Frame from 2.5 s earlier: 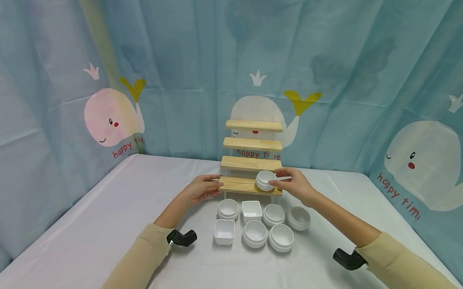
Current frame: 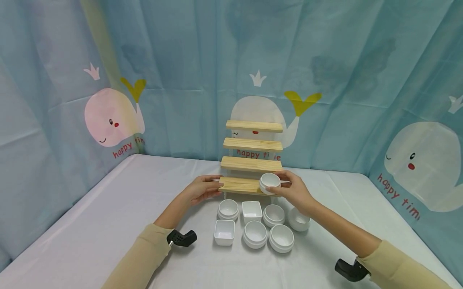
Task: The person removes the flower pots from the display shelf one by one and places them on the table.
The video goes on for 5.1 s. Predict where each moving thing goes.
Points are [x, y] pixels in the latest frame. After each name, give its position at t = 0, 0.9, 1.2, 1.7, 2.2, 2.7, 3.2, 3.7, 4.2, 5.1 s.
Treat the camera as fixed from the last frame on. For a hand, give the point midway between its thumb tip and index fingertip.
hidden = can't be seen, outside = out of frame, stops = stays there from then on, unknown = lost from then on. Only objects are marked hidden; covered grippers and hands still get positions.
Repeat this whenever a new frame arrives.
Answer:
round white flower pot: [270, 184] [277, 186] [281, 187] [288, 193] [295, 196] [301, 201] [304, 209] [308, 217] [309, 225] [309, 237]
right hand: [266, 182] [273, 185] [277, 186] [285, 191] [292, 195] [299, 200] [303, 208] [305, 216] [307, 225] [309, 238]

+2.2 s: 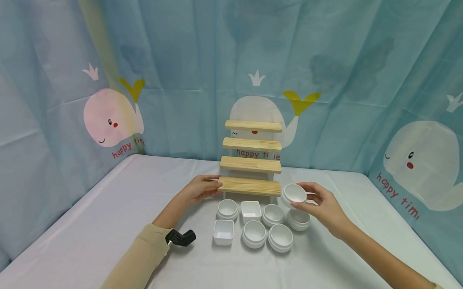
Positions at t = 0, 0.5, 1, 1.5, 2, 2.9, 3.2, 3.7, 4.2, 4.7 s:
round white flower pot: [294, 196] [300, 201] [304, 209] [307, 216] [308, 225] [309, 237] [308, 239] [306, 241] [307, 242] hidden
right hand: [291, 195] [298, 199] [302, 208] [305, 216] [307, 225] [308, 237] [307, 238] stops

